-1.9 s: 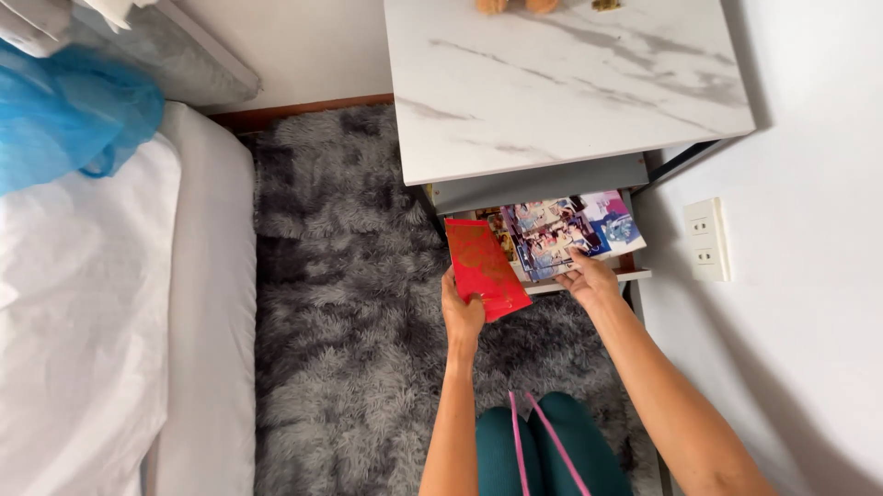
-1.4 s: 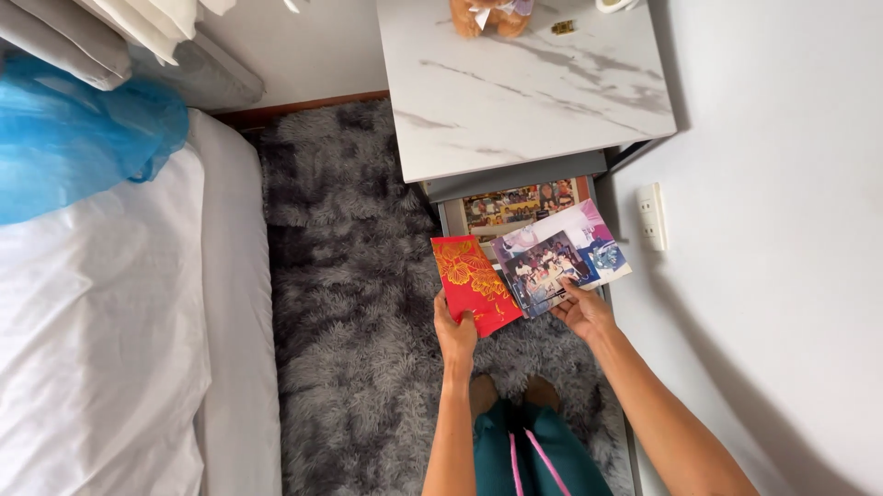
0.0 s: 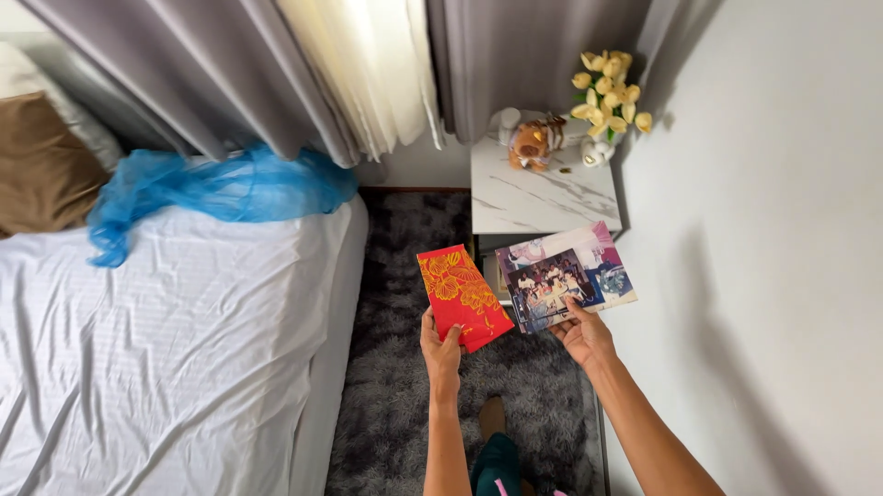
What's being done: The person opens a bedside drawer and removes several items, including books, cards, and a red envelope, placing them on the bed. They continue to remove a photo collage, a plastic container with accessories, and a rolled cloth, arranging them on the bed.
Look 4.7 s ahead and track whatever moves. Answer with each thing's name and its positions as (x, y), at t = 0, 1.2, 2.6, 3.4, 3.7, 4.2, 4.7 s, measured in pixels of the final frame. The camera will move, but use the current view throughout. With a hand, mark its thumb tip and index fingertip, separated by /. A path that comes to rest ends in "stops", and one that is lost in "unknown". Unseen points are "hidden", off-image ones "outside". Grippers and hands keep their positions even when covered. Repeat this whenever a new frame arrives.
red envelope with gold pattern: (462, 296) outside outside outside outside outside outside
stack of photos and cards: (566, 277) outside outside outside outside outside outside
left hand: (456, 326)/(441, 304) outside outside outside outside outside outside
right hand: (568, 302)/(570, 300) outside outside outside outside outside outside

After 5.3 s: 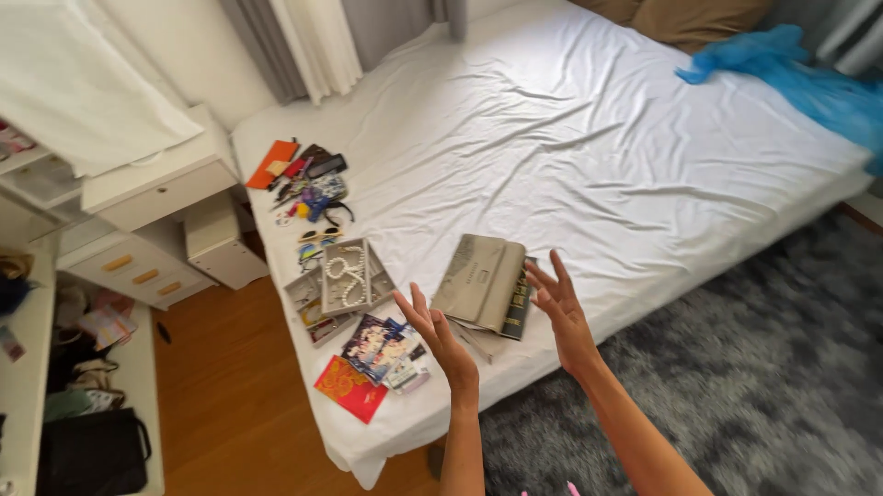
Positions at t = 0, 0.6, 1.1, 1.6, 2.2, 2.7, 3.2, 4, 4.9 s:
left hand: (433, 311)/(392, 294) (810, 350)/(787, 301) outside outside outside outside outside outside outside
right hand: (542, 290)/(553, 249) outside outside outside outside outside outside outside outside

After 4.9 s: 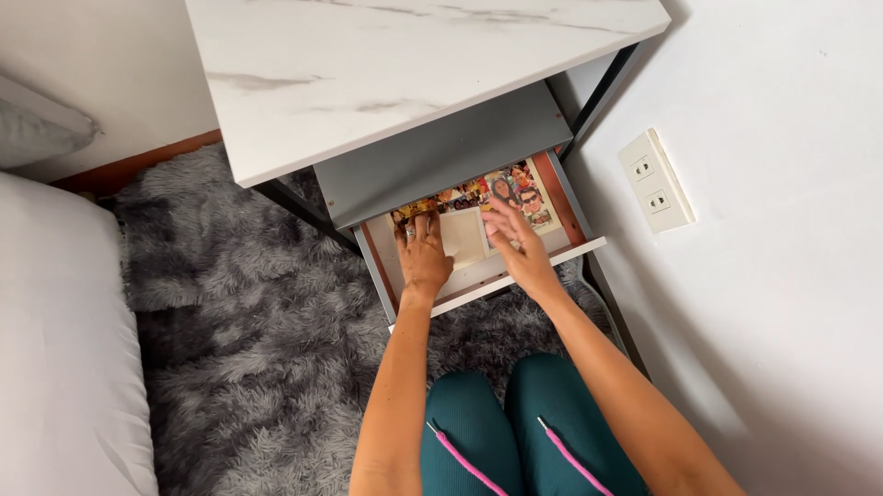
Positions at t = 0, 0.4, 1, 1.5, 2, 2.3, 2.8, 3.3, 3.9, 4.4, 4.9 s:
small group photo with white back: (455, 236) (453, 240) (453, 252) (474, 237) (532, 205) (544, 204) (543, 212) (549, 199) (538, 202) (543, 243) (696, 194)
yellow-bordered photo collage sheets: (483, 197) (483, 197) (483, 197) (483, 197) (483, 197) (459, 223) (461, 223) (473, 226) (450, 267) (447, 332) hidden
left hand: (451, 260)/(434, 216) (453, 265)/(428, 219) (451, 266)/(423, 229) (443, 256)/(449, 245) (437, 270)/(391, 242) (435, 260)/(387, 246) (424, 262)/(381, 251) (432, 258)/(411, 244) (374, 310)/(346, 295) (305, 442)/(280, 382) unknown
right hand: (489, 228)/(488, 198) (485, 235)/(476, 217) (482, 236)/(473, 225) (505, 223)/(496, 208) (574, 209)/(585, 184) (586, 211)/(597, 193) (585, 215)/(594, 196) (594, 212)/(601, 199) (574, 210)/(583, 196) (614, 229)/(619, 198) unknown

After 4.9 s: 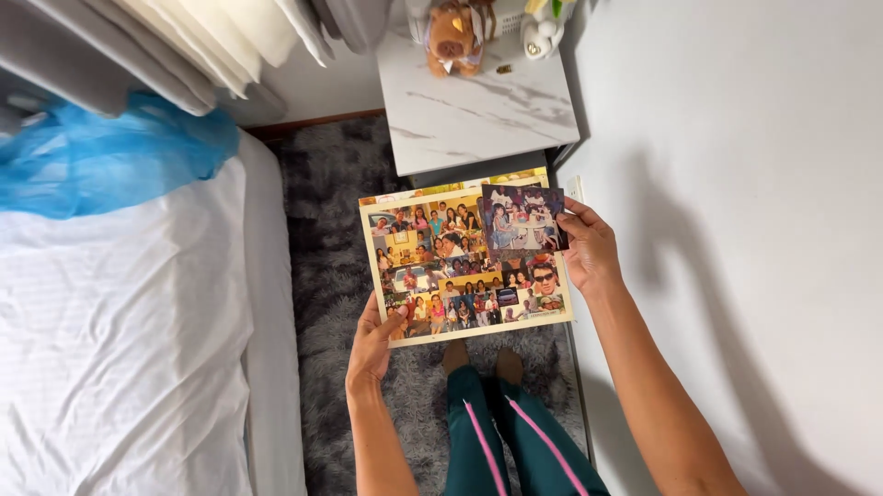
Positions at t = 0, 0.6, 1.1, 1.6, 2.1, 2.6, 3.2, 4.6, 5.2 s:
small group photo with white back: (524, 218) (471, 272) (327, 490) outside outside outside outside outside outside
yellow-bordered photo collage sheets: (466, 258) (381, 428) outside outside outside outside outside outside outside
left hand: (405, 309)/(393, 281) (325, 464)/(304, 426) outside outside outside outside outside outside outside
right hand: (561, 218)/(565, 200) (517, 305)/(514, 283) outside outside outside outside outside outside outside

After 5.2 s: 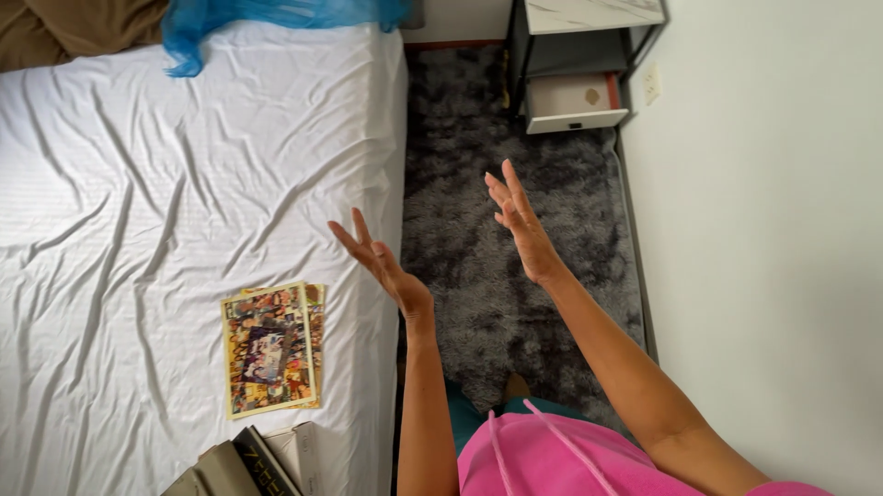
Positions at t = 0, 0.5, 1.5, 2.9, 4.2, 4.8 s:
shallow white drawer with reddish sides: (574, 103) (574, 103) (574, 103) (574, 103) (580, 77) (580, 71)
left hand: (371, 245)/(326, 225) (605, 163)/(597, 130) outside (629, 33)/(610, 33) (588, 66)/(584, 60) (582, 77)/(576, 60)
right hand: (507, 201)/(507, 162) (726, 162)/(723, 128) outside (660, 26)/(651, 29) (602, 66)/(603, 57) (598, 67)/(604, 55)

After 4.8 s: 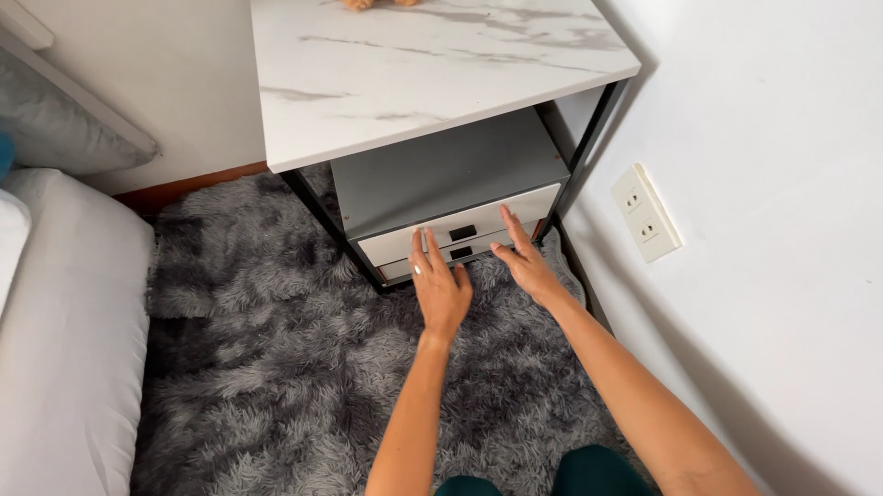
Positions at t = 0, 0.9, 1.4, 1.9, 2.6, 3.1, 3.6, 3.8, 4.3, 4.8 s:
white drawer with black handle: (462, 254) (461, 251) (463, 253) (468, 277) (475, 306) stops
long translucent plastic case: hidden hidden hidden (439, 266) (439, 266) (464, 310) (412, 285) (414, 306) (432, 303) (423, 298)
left hand: (458, 265)/(428, 230) (468, 256)/(462, 247) (454, 260)/(465, 254) (463, 299)/(473, 292) (491, 342)/(486, 346) (456, 326)/(453, 294) (425, 296)/(409, 284) (431, 301)/(421, 304) (442, 291)/(425, 300) (428, 289)/(424, 285)
right hand: (492, 244)/(499, 205) (478, 266)/(478, 239) (494, 270)/(495, 244) (514, 271)/(513, 248) (498, 329)/(501, 310) (508, 320)/(509, 292) (512, 307)/(510, 289) (514, 305)/(509, 295) (506, 284)/(517, 273) (495, 276)/(512, 268)

